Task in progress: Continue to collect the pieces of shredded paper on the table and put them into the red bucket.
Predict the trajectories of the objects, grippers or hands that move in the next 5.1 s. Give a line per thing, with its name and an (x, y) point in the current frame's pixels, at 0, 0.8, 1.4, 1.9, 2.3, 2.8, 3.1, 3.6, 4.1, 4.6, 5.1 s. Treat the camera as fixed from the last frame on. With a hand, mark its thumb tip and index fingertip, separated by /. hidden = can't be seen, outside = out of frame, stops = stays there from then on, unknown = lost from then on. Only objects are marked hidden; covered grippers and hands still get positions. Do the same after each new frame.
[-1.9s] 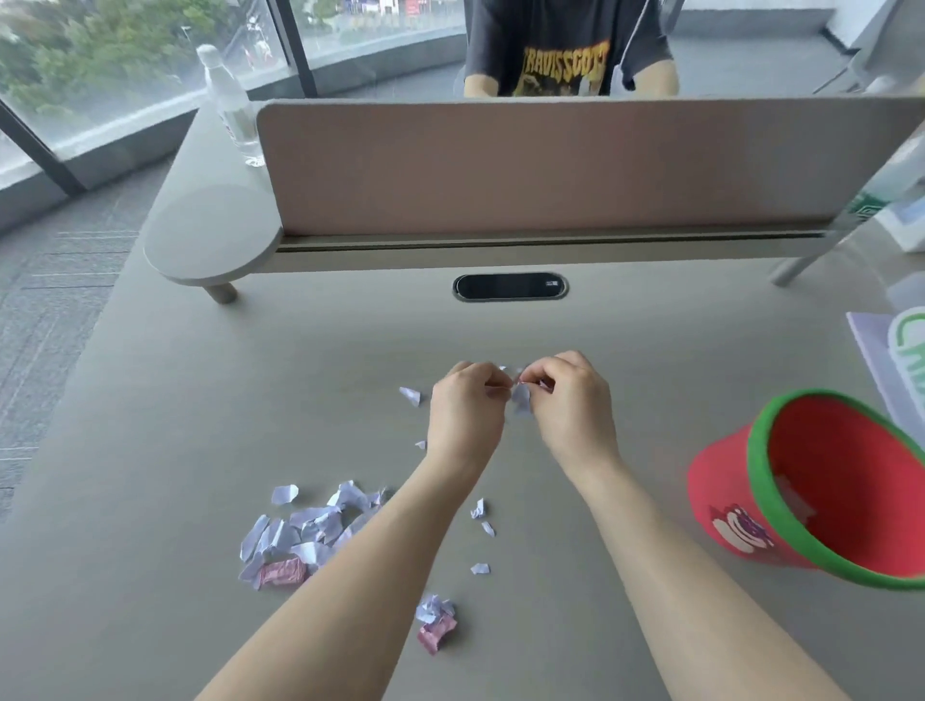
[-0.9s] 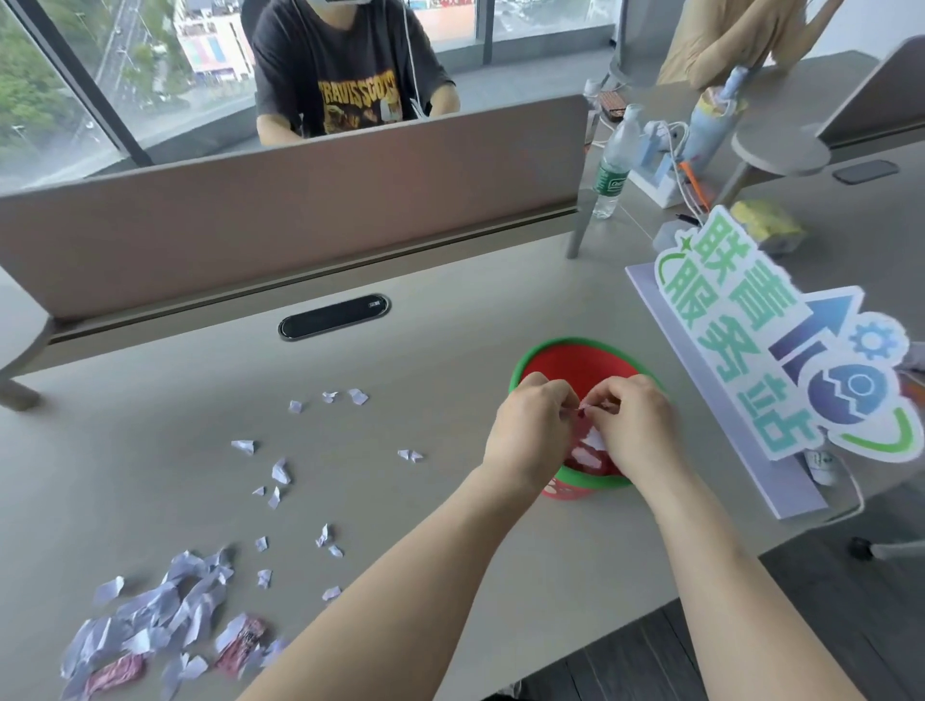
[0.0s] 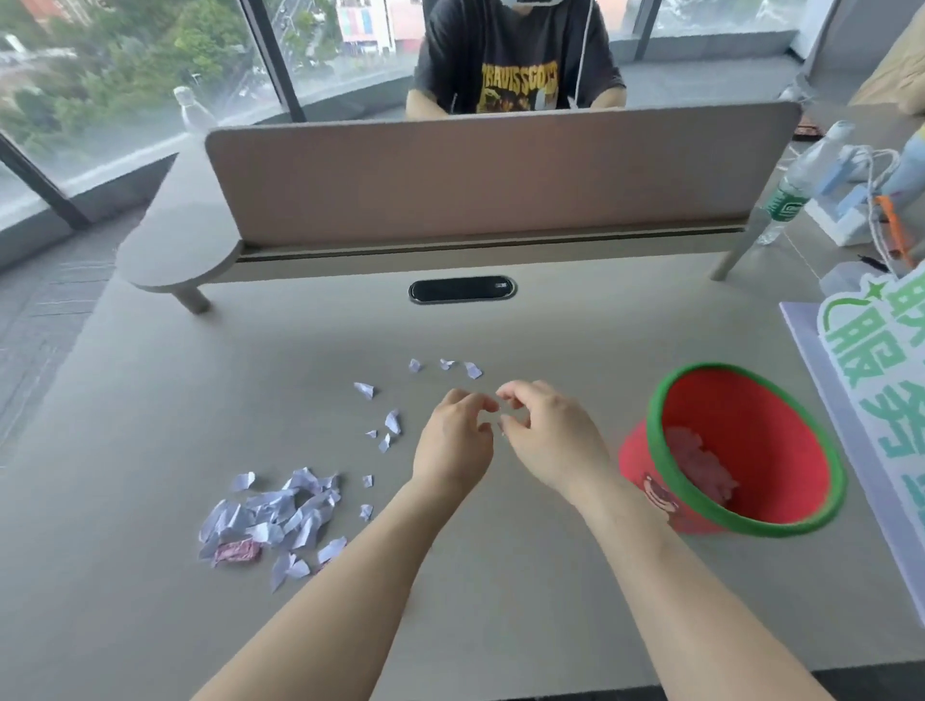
large bunch of white paper scraps: (293, 509) (316, 495) (333, 504) (345, 485) (411, 424) (615, 390) (719, 413) (744, 434) (711, 464) hidden hidden
left hand: (477, 420)/(494, 404) (316, 505)/(292, 463) (307, 517)/(312, 490) (308, 488)/(313, 491) (386, 431)/(394, 424) (589, 381)/(592, 379) (690, 397)/(697, 395) (727, 426)/(738, 406) (673, 399)/(706, 398) (432, 428)/(458, 418) (314, 533)/(309, 489)
right hand: (506, 413)/(498, 392) (370, 451)/(377, 420) (313, 512)/(324, 488) (361, 479)/(355, 487) (436, 435)/(427, 437) (652, 411)/(652, 413) (756, 430)/(753, 429) (770, 446)/(767, 439) (756, 428)/(745, 410) (504, 433)/(493, 438) (362, 542)/(359, 493)

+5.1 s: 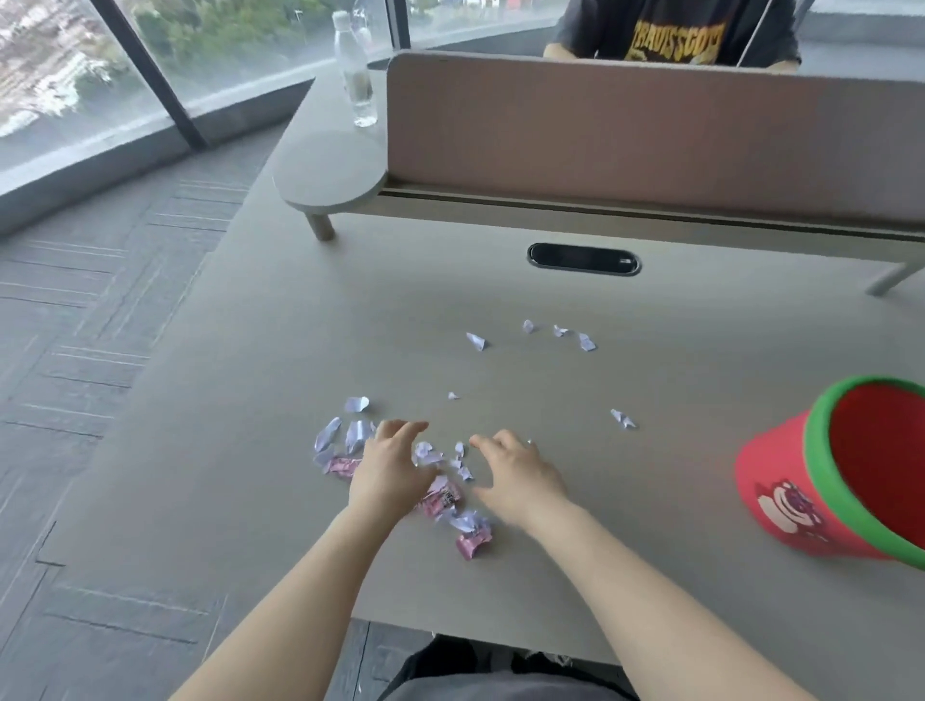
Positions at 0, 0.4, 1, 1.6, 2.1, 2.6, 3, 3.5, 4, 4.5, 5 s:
bunch of white and pink paper scraps: (439, 489) (432, 485) (426, 476) (483, 444) (744, 391) (906, 467) (879, 499) hidden hidden hidden hidden
white paper scraps with pink wrapper: (341, 447) (341, 447) (341, 447) (341, 447) (341, 447) (341, 447) (341, 447) (341, 447) (341, 447) (341, 447) (367, 439)
folded white paper scrap: hidden hidden hidden hidden (451, 461) (451, 461) (451, 461) (451, 461) (451, 461) (451, 461) (432, 461)
left hand: (429, 464)/(425, 423) (434, 500)/(418, 439) (411, 482)/(420, 471) (452, 438)/(462, 433) (707, 387)/(718, 386) (892, 449)/(904, 449) (880, 435)/(916, 426) (712, 378)/(746, 378) (439, 420)/(457, 399) (393, 453)/(364, 402) (359, 470)/(368, 410)
right hand: (473, 482)/(472, 437) (438, 525)/(440, 445) (437, 479)/(435, 469) (496, 432)/(498, 442) (751, 384)/(756, 388) (923, 460)/outside outside (810, 388)/(793, 373) (521, 464)/(512, 423) (454, 482)/(452, 436) (440, 464)/(438, 455)

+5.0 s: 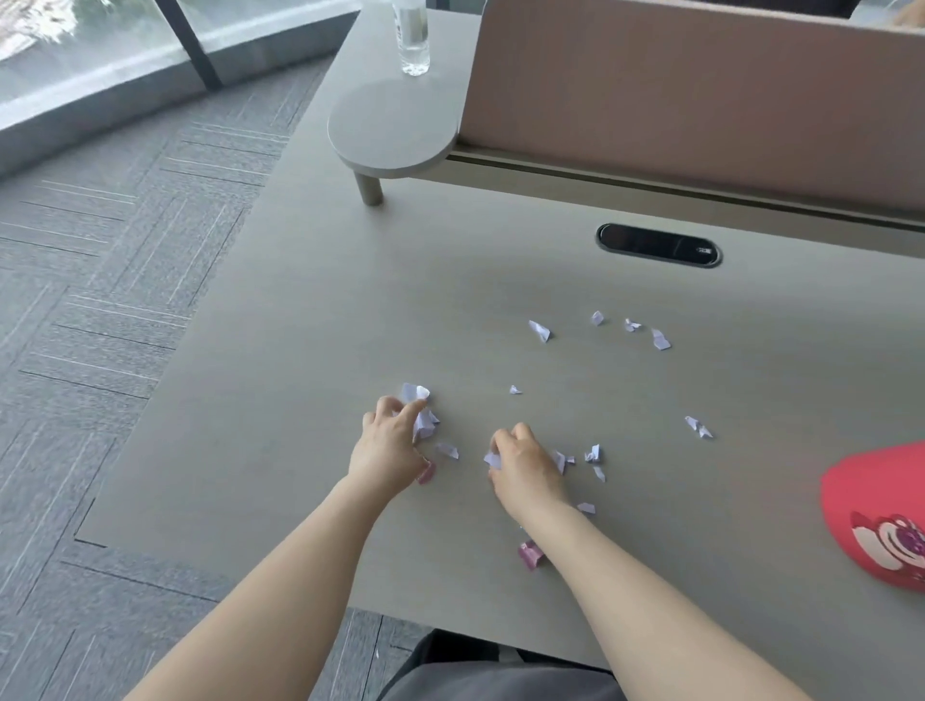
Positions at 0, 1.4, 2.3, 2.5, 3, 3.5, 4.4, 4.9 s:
white paper scraps with pink wrapper: (423, 431) (730, 401) outside outside hidden hidden hidden hidden
folded white paper scrap: (493, 460) (760, 404) hidden hidden hidden hidden hidden hidden
small white paper scrap: hidden hidden (503, 440) (503, 440) (503, 440) (503, 440) (503, 440) (492, 461)
left hand: (418, 466)/(425, 401) (734, 399)/(740, 392) outside outside outside (670, 379)/(701, 372) (460, 467)/(453, 436) (463, 457)/(459, 461)
right hand: (503, 464)/(500, 454) (778, 416)/(770, 415) outside outside outside (753, 396)/(735, 392) (498, 465)/(510, 439) (501, 453)/(500, 457)

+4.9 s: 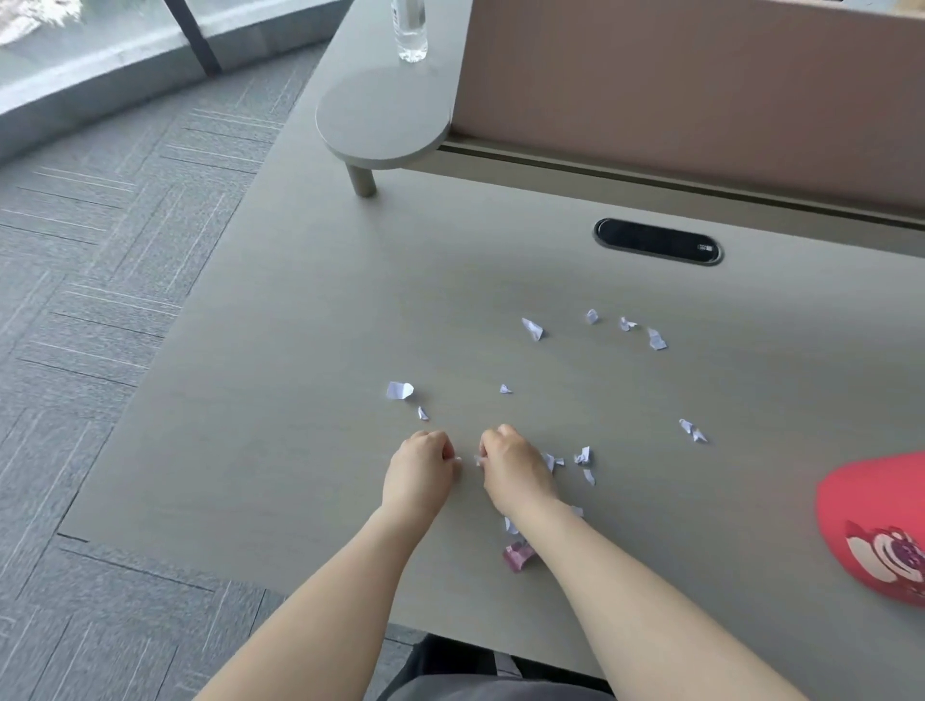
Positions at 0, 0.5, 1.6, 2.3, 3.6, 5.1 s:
crumpled pink and white paper scraps: (517, 549) (517, 549) (517, 549) (517, 549) (517, 549) (544, 485)
small white paper scrap: (455, 460) (613, 411) hidden hidden hidden hidden
small white paper scrap: (480, 461) (656, 415) hidden hidden hidden hidden
few white paper scraps: (584, 458) (584, 458) (584, 458) (584, 458) (595, 474) (609, 461)
left hand: (450, 456)/(446, 460) (619, 406)/(611, 411) outside (520, 469)/(528, 442) (509, 484)/(511, 490) (549, 491)/(545, 493)
right hand: (489, 454)/(488, 457) (670, 419)/(671, 428) outside (610, 493)/(595, 456) (606, 475)/(607, 487) (622, 464)/(616, 473)

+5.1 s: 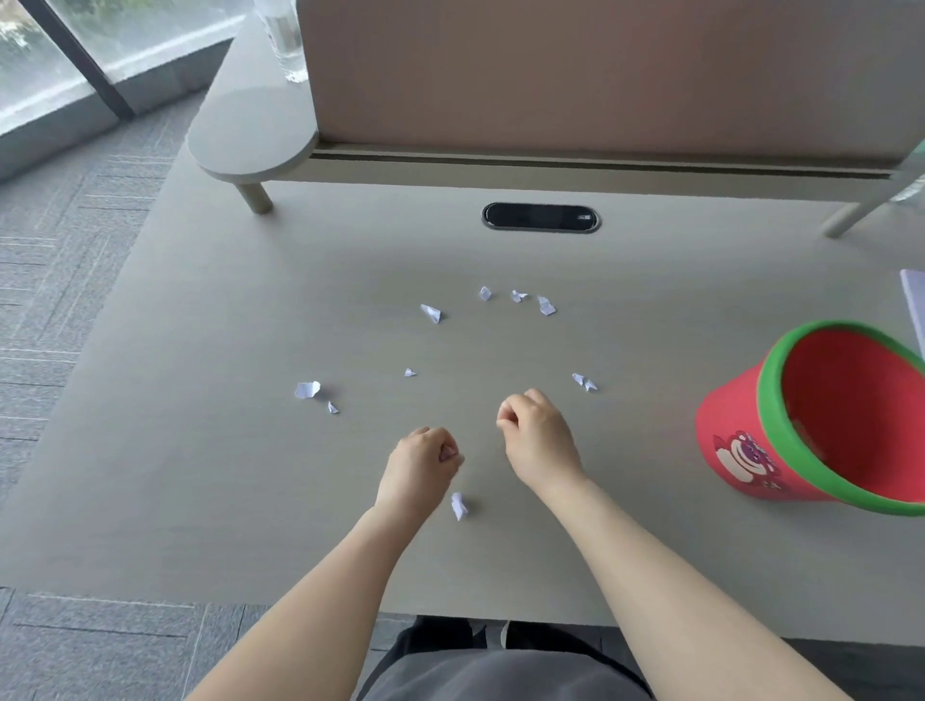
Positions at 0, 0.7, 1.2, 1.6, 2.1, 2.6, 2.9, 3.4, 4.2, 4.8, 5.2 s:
crumpled pink and white paper scraps: (448, 452) (784, 355) (860, 398) hidden hidden hidden hidden hidden hidden hidden hidden
crumpled white paper scrap: (460, 506) (460, 506) (460, 506) (460, 506) (460, 506) (457, 500) (451, 498) (482, 409) hidden hidden hidden
left hand: (453, 456)/(449, 459) (795, 366)/(782, 364) (868, 411)/(866, 386) (818, 359)/(832, 353) (493, 375)/(506, 366) (404, 449)/(423, 436) (410, 450)/(427, 439) (402, 395)/(400, 372) (404, 375)/(409, 382) (693, 323)/(684, 328) (849, 391)/(842, 389)
right hand: (512, 419)/(507, 428) (827, 364)/(823, 366) (889, 408)/(873, 396) (904, 363)/(884, 351) (566, 387)/(551, 385) (457, 503)/(472, 491) (458, 491)/(457, 489) (485, 411)/(484, 408) (494, 412)/(490, 419) (752, 344)/(751, 349) (873, 400)/(877, 403)

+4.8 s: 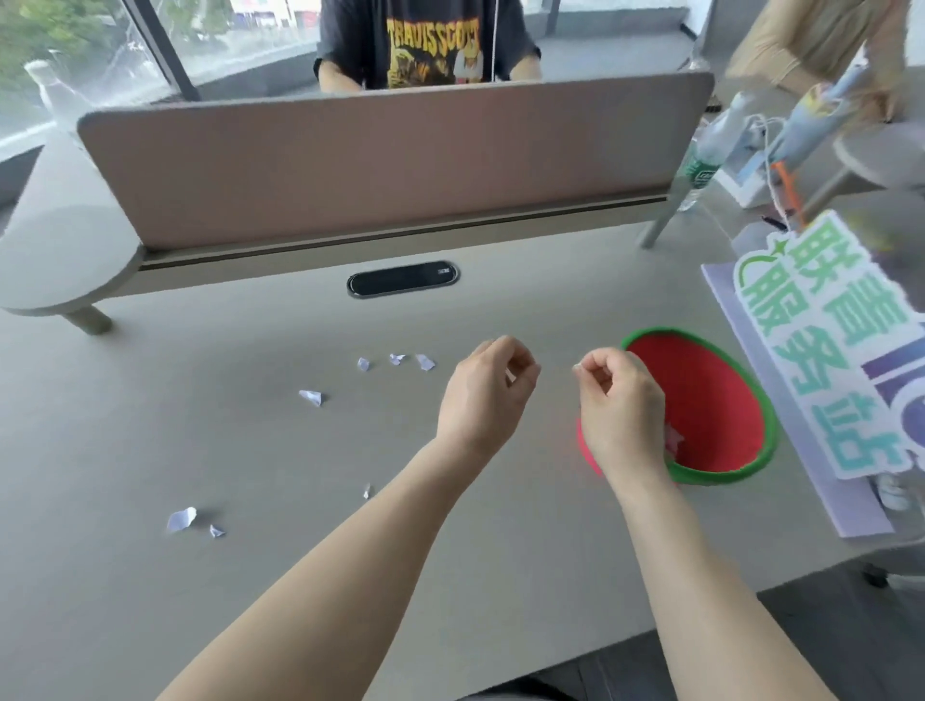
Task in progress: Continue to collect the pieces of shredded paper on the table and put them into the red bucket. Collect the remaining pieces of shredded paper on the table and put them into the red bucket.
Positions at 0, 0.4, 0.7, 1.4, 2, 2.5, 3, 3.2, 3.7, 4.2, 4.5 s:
twisted white paper scrap: (475, 426) (475, 426) (475, 426) (475, 426) (463, 430) (466, 431) (554, 340) (636, 352) hidden hidden hidden
left hand: (531, 365)/(525, 371) (664, 392)/(658, 391) (665, 390)/(677, 385) (385, 444)/(397, 429) (365, 503)/(364, 488) (356, 486)/(363, 493) (523, 366)/(524, 374) (618, 361)/(615, 367) (671, 386)/(675, 370) (626, 376)/(643, 378) (558, 377)/(559, 380)
right hand: (583, 370)/(583, 375) (686, 392)/(688, 394) (713, 388)/(701, 390) (488, 421)/(470, 419) (474, 426)/(469, 431) (480, 429)/(470, 431) (569, 337)/(563, 342) (644, 349)/(643, 351) (700, 384)/(691, 389) (661, 320)/(648, 331) (598, 321)/(588, 333)

